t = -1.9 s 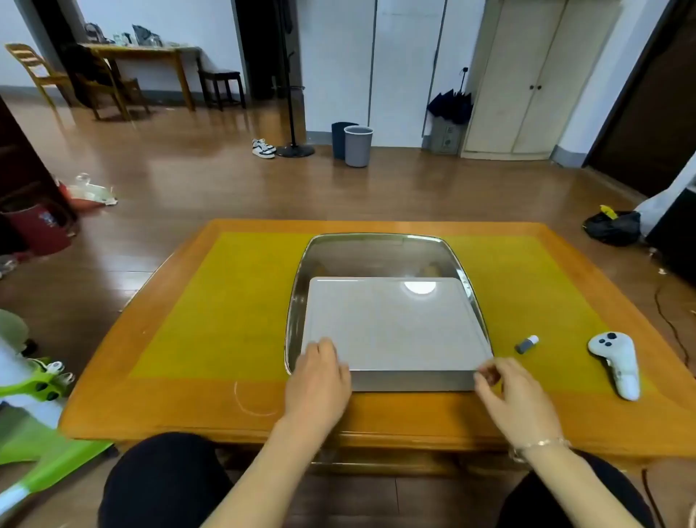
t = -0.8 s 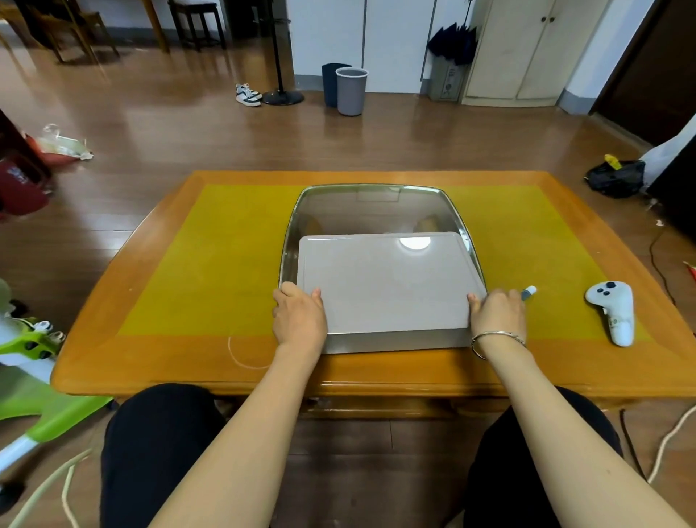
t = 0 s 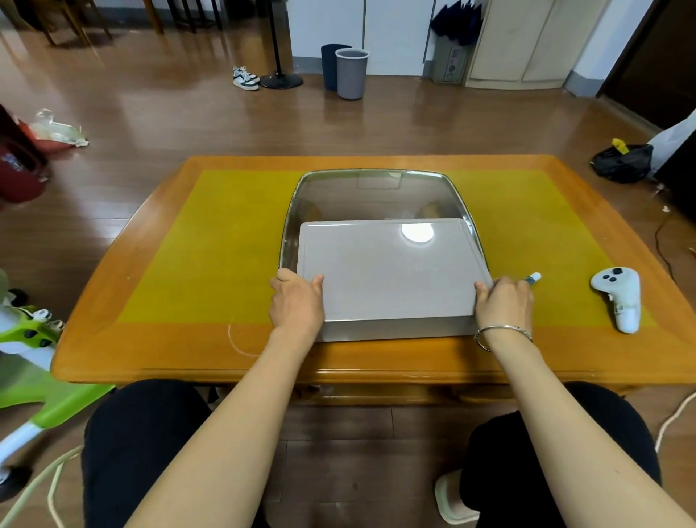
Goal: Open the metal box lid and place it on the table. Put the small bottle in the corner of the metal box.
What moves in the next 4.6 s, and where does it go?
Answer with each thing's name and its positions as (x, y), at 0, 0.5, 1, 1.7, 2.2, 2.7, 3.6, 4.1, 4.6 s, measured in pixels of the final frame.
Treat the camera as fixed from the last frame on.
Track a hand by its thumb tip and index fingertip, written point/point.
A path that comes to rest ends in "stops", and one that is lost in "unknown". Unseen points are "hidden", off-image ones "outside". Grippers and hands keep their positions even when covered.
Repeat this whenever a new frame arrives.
gray rectangular box lid: (391, 268) (393, 268) (393, 253) (422, 123) (348, 158) (305, 175) (221, 253) (249, 275) (244, 271)
left hand: (315, 275)/(285, 278) (316, 275)/(286, 279) (322, 257)/(287, 266) (307, 193)/(284, 179) (258, 87)/(295, 150) (242, 204)/(248, 190) (145, 276)/(150, 275) (176, 294)/(178, 288) (294, 303)/(277, 282)
right hand: (481, 281)/(498, 285) (481, 279)/(498, 288) (482, 271)/(500, 282) (499, 148)/(504, 148) (402, 176)/(403, 178) (378, 211)/(381, 213) (355, 286)/(371, 270) (357, 289)/(370, 278) (371, 285)/(374, 281)

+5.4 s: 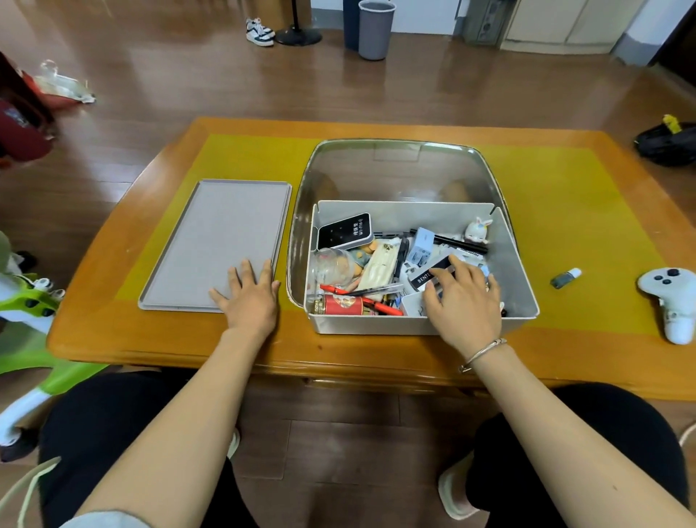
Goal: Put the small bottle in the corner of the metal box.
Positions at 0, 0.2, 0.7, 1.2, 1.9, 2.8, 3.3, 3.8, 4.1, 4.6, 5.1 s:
gray metal storage box: (415, 267) (415, 267) (415, 267) (403, 281) (384, 288) (383, 287) stops
small dark bottle with white cap: (565, 278) (565, 278) (565, 278) (565, 278) (562, 270) (534, 256) (489, 244) stops
white rabbit doll with pink bow: (477, 230) (477, 230) (477, 230) (477, 230) (477, 230) (477, 230) (477, 230) (466, 262) (463, 271) (414, 257) hidden
left hand: (274, 279)/(265, 259) (275, 287)/(266, 267) (298, 241)/(291, 234) (307, 265)/(296, 240) (294, 278)/(284, 233) (282, 275)/(272, 246) (412, 252)/(414, 228) (466, 275)/(457, 253) (463, 282)/(457, 265) (414, 259)/(396, 255) (455, 272)/(460, 255)
right hand: (432, 284)/(435, 272) (431, 284)/(435, 273) (487, 272)/(494, 243) (510, 294)/(508, 291) (526, 280)/(550, 269) (528, 258)/(539, 260) (486, 251)/(489, 245) stops

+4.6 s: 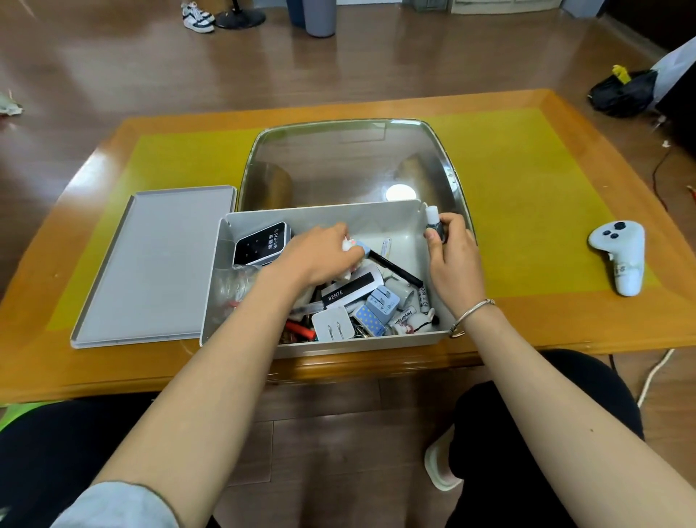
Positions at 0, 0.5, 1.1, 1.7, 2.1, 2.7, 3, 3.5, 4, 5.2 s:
small dark bottle with white cap: (435, 222) (435, 222) (433, 221) (434, 221) (433, 221) (427, 221) (417, 226) (408, 233) (399, 238) (407, 242)
white rabbit doll with pink bow: (350, 246) hidden hidden hidden hidden hidden hidden hidden hidden (318, 299)
thick black pen: (395, 269) (395, 269) (415, 294) stops
left hand: (359, 247)/(341, 244) (404, 254)/(410, 235) (409, 283)/(401, 275) (410, 264)/(411, 250) (415, 281)/(412, 273) (409, 281)/(388, 278) (404, 275)/(393, 272) (410, 258)/(403, 208) (398, 250)/(397, 219) (412, 264)/(408, 243)
right hand: (429, 229)/(433, 223) (430, 229)/(434, 222) (429, 228)/(434, 220) (429, 228)/(434, 220) (429, 228)/(434, 219) (425, 230)/(430, 220) (415, 235)/(419, 223) (397, 239)/(410, 231) (430, 215)/(429, 214) (425, 234)/(423, 236)

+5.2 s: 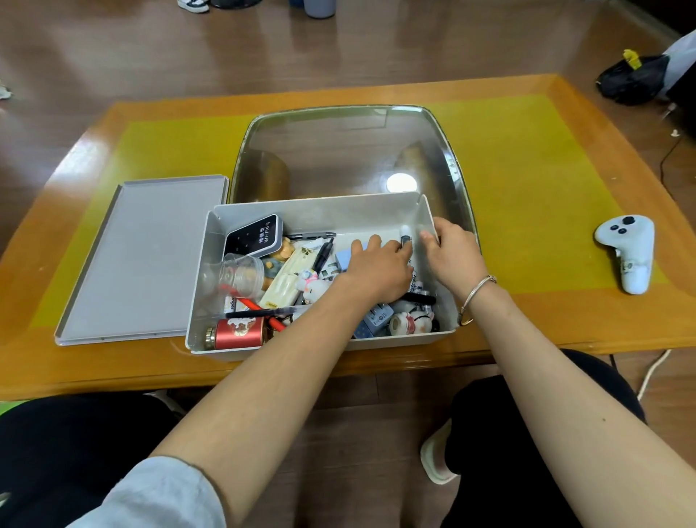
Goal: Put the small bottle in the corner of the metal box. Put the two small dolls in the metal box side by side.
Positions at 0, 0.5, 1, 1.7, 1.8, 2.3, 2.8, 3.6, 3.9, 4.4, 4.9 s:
gray metal storage box: (320, 273) (316, 284) (315, 283) (316, 282) (317, 283) (320, 286) (320, 286) (320, 285) (313, 290) stops
white rabbit doll with pink bow: (313, 287) (313, 287) (313, 287) (313, 287) (313, 287) (313, 287) (308, 292) (343, 277) (368, 275) (373, 270) (419, 247)
clear plastic cup: (239, 277) (239, 277) (239, 277) (239, 277) (239, 277) (239, 277) (239, 277) (237, 288) (238, 290) (278, 298) (308, 290)
left hand: (410, 259)/(407, 237) (416, 278)/(410, 244) (413, 275)/(406, 242) (418, 276)/(411, 242) (413, 273)/(409, 240) (293, 255)/(298, 237) (215, 284)/(205, 247) (213, 302)/(215, 255) (229, 305)/(232, 252) (294, 324)/(285, 264) (320, 308)/(312, 252)
right hand: (425, 229)/(422, 231) (427, 235)/(425, 243) (425, 233)/(424, 238) (426, 236)/(425, 241) (426, 236)/(425, 237) (387, 246)/(379, 233) (299, 301)/(294, 270) (328, 290)/(336, 267) (354, 288)/(362, 261) (361, 278)/(371, 252) (410, 243)/(425, 224)

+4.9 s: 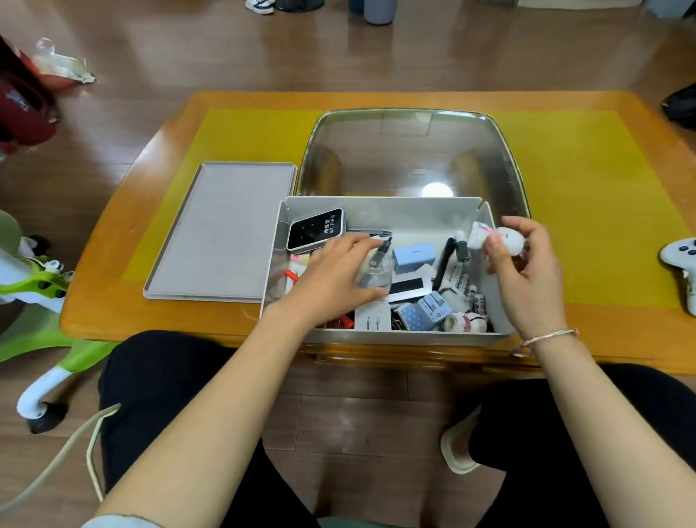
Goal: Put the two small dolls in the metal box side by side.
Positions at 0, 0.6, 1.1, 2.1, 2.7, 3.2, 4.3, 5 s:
white rabbit doll with pink bow: (497, 240) (507, 253) (507, 254) (491, 270) (489, 273) (509, 260) (494, 250) (491, 249)
white rabbit doll with black hat: (465, 323) (465, 323) (465, 325) (449, 246) (474, 245) (509, 228) (489, 222) (491, 220)
clear plastic cup: (374, 273) (393, 274) stops
small light blue carton: (414, 257) (414, 257) (414, 257) (414, 257) hidden hidden (422, 241) (325, 269)
thick black pen: (444, 263) (444, 263) (444, 263) (444, 263) (444, 263) (468, 241) (406, 281) (406, 281)
left hand: (386, 290)/(382, 238) (454, 315)/(490, 307) (454, 309)/(488, 307) (428, 263)/(436, 241) (443, 264)/(456, 237) (460, 272)/(447, 270) (414, 242)/(428, 229) (461, 301)/(457, 269)
right hand: (487, 235)/(502, 220) (493, 257)/(513, 241) (498, 254)/(513, 242) (460, 261)/(473, 234) (466, 253)/(476, 235) (499, 231)/(517, 220) (480, 222)/(497, 213) (483, 223)/(499, 211)

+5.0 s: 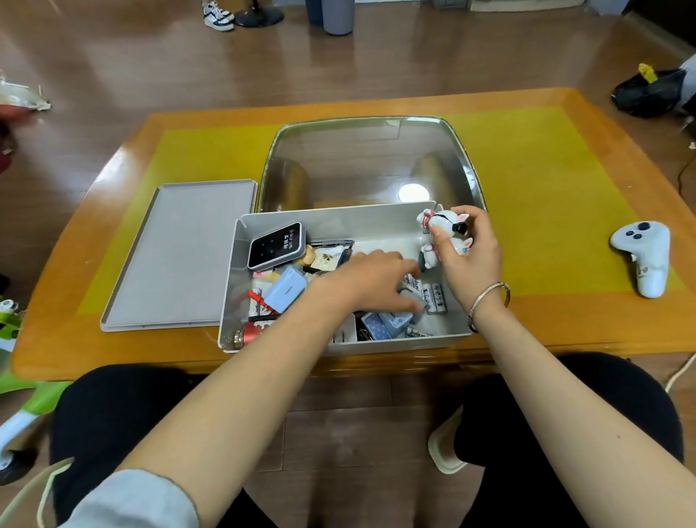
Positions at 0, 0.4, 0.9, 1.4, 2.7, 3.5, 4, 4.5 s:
white rabbit doll with pink bow: (444, 251) (443, 252) (443, 251) (446, 239) (409, 233) stops
white rabbit doll with black hat: (443, 222) (440, 224) (441, 222) (422, 227) (368, 234) (370, 237) (369, 241) (377, 243)
left hand: (420, 305)/(416, 273) (420, 316)/(416, 298) (424, 286)/(415, 275) (410, 241)/(415, 209) (377, 250)/(366, 230) (380, 254)/(368, 233) (376, 254)/(372, 229) (377, 252)/(377, 230)
right hand: (434, 227)/(448, 213) (429, 227)/(444, 215) (435, 227)/(448, 214) (411, 236)/(428, 218) (396, 241)/(406, 222) (409, 218)/(407, 216) (416, 214)/(409, 214) (417, 211)/(411, 211)

